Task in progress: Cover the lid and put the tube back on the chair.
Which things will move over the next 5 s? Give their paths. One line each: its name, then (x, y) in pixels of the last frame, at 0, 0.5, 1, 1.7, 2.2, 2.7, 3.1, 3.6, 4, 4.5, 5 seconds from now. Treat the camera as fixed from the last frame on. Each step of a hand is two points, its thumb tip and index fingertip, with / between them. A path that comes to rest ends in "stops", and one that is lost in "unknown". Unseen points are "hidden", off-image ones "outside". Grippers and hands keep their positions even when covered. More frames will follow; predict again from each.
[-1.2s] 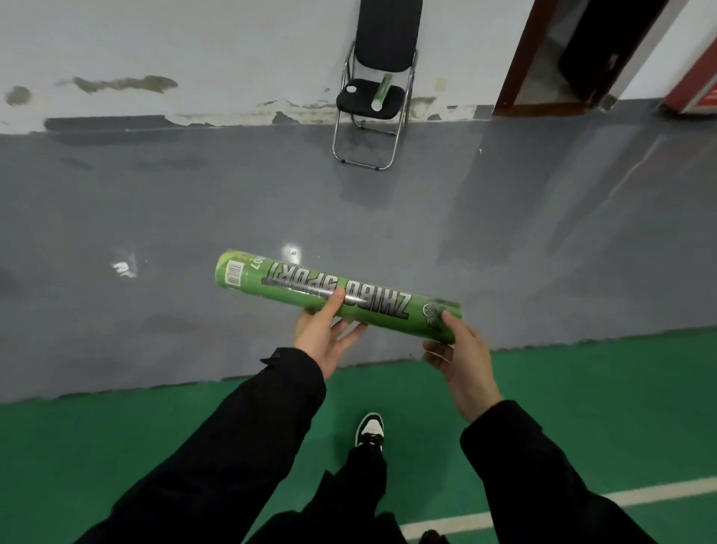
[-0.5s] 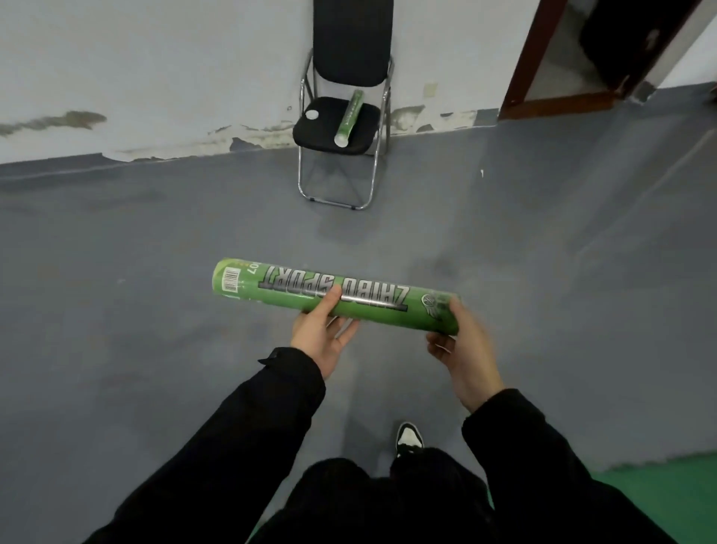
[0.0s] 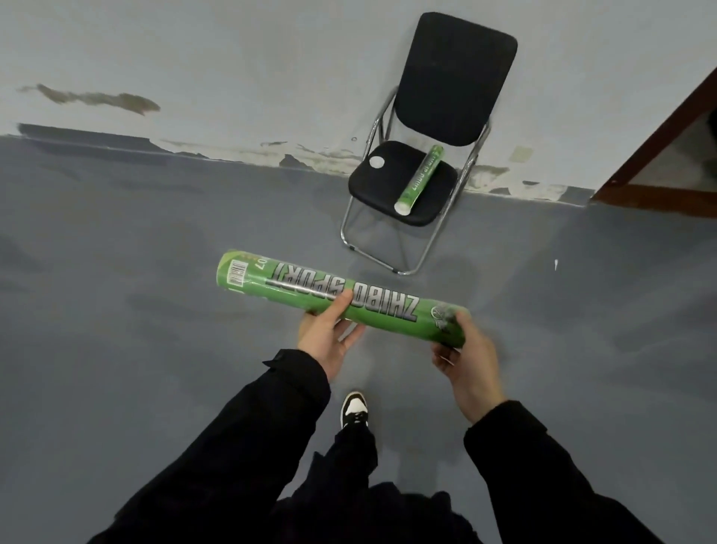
green shuttlecock tube: (342, 297) (341, 135) (318, 101) (324, 131) (332, 129) (339, 118) (353, 112) (370, 126) (389, 132) (382, 133) (377, 137)
white round lid: (376, 162) (376, 162) (376, 162) (374, 159) (382, 160) (388, 123) (401, 128) (420, 141) (439, 148) (440, 147) (427, 133)
left hand: (352, 297)/(345, 294) (349, 131)/(343, 141) (323, 93)/(320, 110) (328, 126)/(327, 137) (332, 123)/(331, 132) (334, 115)/(337, 118) (348, 117)/(351, 120) (369, 127)/(370, 137) (380, 116)/(364, 137) (339, 123)/(340, 125) (329, 139)/(331, 144)
right hand: (454, 312)/(440, 318) (420, 141)/(410, 150) (393, 100)/(382, 106) (370, 158)/(380, 152) (378, 150)/(381, 152) (383, 110)/(390, 109) (389, 110)/(396, 110) (408, 123)/(415, 126) (431, 132)/(430, 133) (433, 129)/(430, 133) (421, 118)/(417, 117)

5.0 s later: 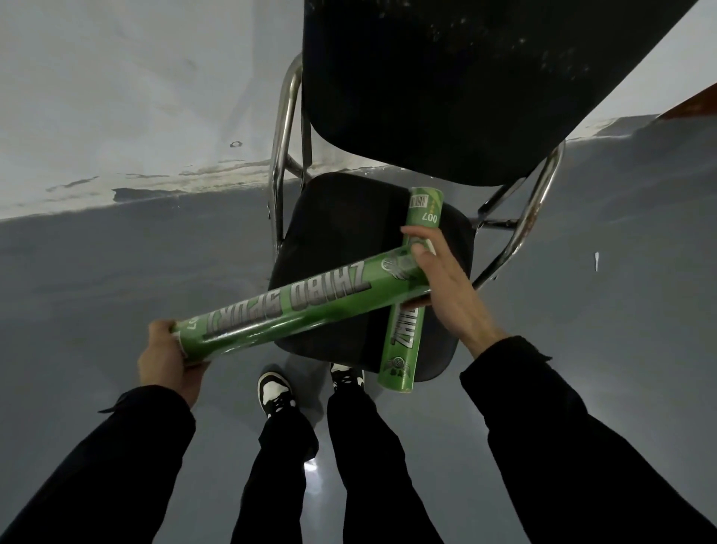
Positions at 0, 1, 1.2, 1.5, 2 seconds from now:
green shuttlecock tube: (303, 306) (312, 287) (314, 262) (328, 270) (370, 283)
left hand: (177, 320)/(189, 324) (216, 247)/(207, 243) (292, 234)/(290, 238) (308, 242)/(312, 241) (374, 317)/(353, 278)
right hand: (415, 244)/(400, 228) (456, 283)/(425, 293) (449, 310)/(416, 312) (428, 320)/(412, 327) (353, 330)/(367, 319)

